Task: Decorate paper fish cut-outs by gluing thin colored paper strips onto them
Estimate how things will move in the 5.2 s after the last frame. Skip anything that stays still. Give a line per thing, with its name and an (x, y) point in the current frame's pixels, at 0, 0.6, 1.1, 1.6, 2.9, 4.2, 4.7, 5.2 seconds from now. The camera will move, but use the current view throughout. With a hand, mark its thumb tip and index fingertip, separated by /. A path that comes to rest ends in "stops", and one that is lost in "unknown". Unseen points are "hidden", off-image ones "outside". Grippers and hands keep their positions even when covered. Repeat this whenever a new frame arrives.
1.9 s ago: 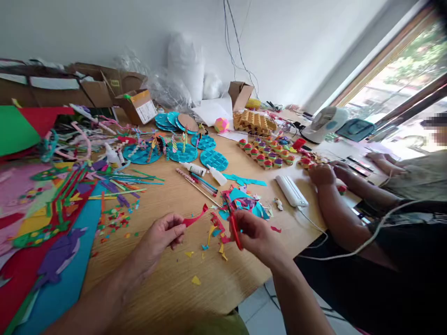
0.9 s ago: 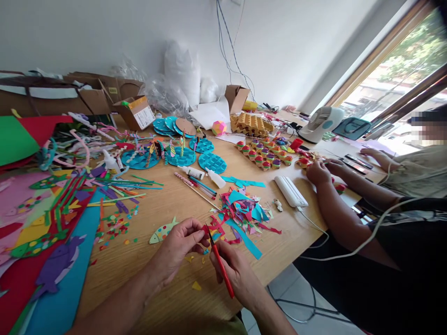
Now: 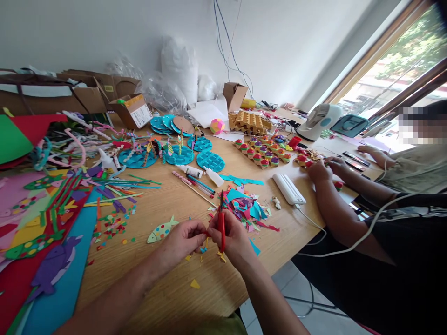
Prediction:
red-handled scissors: (222, 223) (214, 255) (215, 258) stops
red paper piece: (207, 234) (198, 220) (201, 226) (201, 229) (198, 227) (200, 232) stops
left hand: (212, 235)/(208, 240) (202, 221)/(199, 227) (205, 228)/(200, 233) (204, 229)/(199, 233) (202, 235)/(198, 241) (203, 231)/(200, 236) stops
right hand: (204, 229)/(213, 226) (204, 250)/(212, 256) (206, 251)/(213, 259) (205, 252)/(216, 261) (204, 255)/(215, 263) stops

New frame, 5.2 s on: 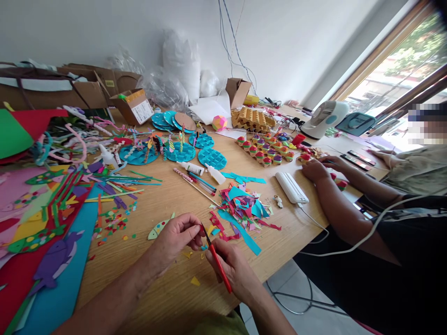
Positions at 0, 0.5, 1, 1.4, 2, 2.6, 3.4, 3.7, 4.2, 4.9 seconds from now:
red-handled scissors: (217, 260) (217, 260) (216, 262) (217, 262) (216, 263) (215, 259) (216, 259) (216, 234) (213, 215) (219, 212)
red paper piece: (202, 229) (201, 226) (201, 229) (200, 230) (199, 231) (201, 231) (196, 228) (187, 226) (173, 222) (175, 226)
left hand: (205, 227)/(202, 232) (203, 224)/(201, 229) (205, 230)/(200, 238) (202, 231)/(198, 235) (202, 229)/(198, 237) (205, 229)/(201, 236) (200, 226)/(195, 233) (189, 226)/(184, 230) (175, 222)/(172, 228) (173, 226)/(174, 233)
right hand: (204, 252)/(215, 264) (204, 252)/(216, 265) (205, 255)/(217, 265) (206, 255)/(218, 266) (204, 256)/(214, 267) (202, 253)/(213, 265) (204, 252)/(216, 265) (218, 233)/(222, 237) (217, 216)/(219, 217) (180, 227)/(176, 231)

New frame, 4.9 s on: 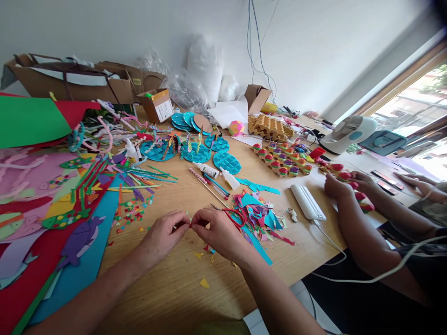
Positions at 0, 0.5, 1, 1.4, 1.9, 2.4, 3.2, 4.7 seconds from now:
red paper piece: (191, 224) (187, 224) (183, 224) (184, 221) (176, 223) (176, 223) (179, 220) (175, 224)
left hand: (189, 225)/(189, 232) (184, 224)/(184, 230) (181, 224)/(182, 230) (171, 222)/(174, 225) (158, 236)/(165, 240) stops
right hand: (196, 227)/(192, 230) (192, 224)/(189, 227) (189, 224)/(185, 226) (188, 221)/(183, 223) (181, 222)/(179, 224) (180, 221)/(179, 224) (182, 219)/(179, 221) (179, 222)/(176, 226)

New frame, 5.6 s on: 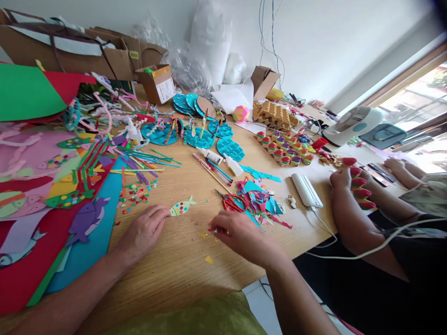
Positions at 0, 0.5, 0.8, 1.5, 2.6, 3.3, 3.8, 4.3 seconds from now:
red-handled scissors: (230, 201) (230, 201) (230, 201) (230, 201) (230, 199) (222, 240) (222, 233) (224, 234)
yellow paper scrap: (209, 260) (211, 257) (212, 255) (208, 222) (205, 214) (217, 198) (221, 202) (222, 203)
left hand: (163, 217)/(172, 217) (170, 225)/(181, 226) (187, 235)/(193, 241) (206, 221)/(204, 225) (206, 216)/(202, 218) (218, 200)/(212, 200) (225, 204)/(218, 205) (224, 207)/(219, 208)
right hand: (218, 232)/(212, 235) (215, 258)/(211, 263) (217, 255)/(212, 258) (213, 226)/(211, 223) (242, 205)/(236, 203) (212, 234)/(218, 240) (214, 227)/(219, 235) (217, 224)/(218, 237)

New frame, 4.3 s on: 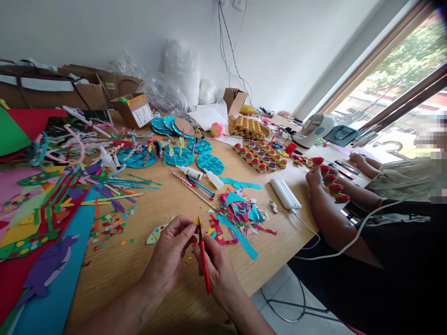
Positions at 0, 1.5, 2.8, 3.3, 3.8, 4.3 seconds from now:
red-handled scissors: (204, 255) (216, 259) (208, 263) (205, 263) (207, 266) (208, 272)
yellow paper scrap: (196, 222) (195, 237) (186, 226) (190, 230) (190, 233) (188, 237)
left hand: (198, 226)/(195, 228) (198, 235)/(195, 240) (191, 231)/(189, 238) (194, 234)/(190, 242) (195, 239)/(190, 243) (191, 244)/(187, 247)
right hand: (196, 245)/(199, 259) (206, 250)/(207, 266) (194, 258)/(207, 264) (191, 260)/(205, 266) (192, 262)/(208, 272) (196, 268)/(213, 276)

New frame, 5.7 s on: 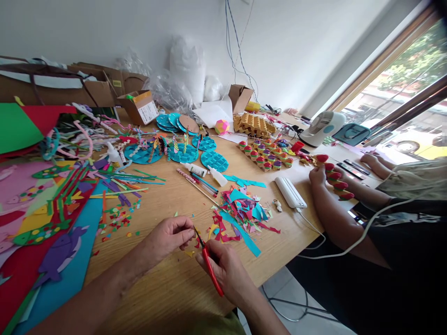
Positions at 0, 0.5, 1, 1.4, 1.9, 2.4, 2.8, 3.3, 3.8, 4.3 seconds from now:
red-handled scissors: (208, 262) (209, 261) (214, 240) (197, 234) (209, 225) (207, 251) (204, 257) (205, 258) (205, 261) (208, 264)
yellow paper scrap: (194, 229) (194, 229) (192, 238) (191, 237) (193, 228) (188, 223) (190, 223) (191, 225) (189, 228) (189, 229)
left hand: (199, 232)/(192, 237) (196, 231)/(192, 236) (190, 237)/(188, 244) (190, 238)/(193, 244) (194, 232)/(193, 238) (190, 227)/(187, 234) (193, 228)/(189, 235) (194, 230)/(189, 236) (191, 235)/(188, 239) (191, 234)/(187, 239)
right hand: (197, 258)/(211, 265) (198, 260)/(213, 267) (199, 247)/(204, 243) (197, 237)/(201, 239) (194, 229)/(200, 228) (198, 246)/(206, 255) (193, 251)/(200, 260) (193, 251)/(203, 263) (192, 258)/(208, 267) (196, 259)/(208, 267)

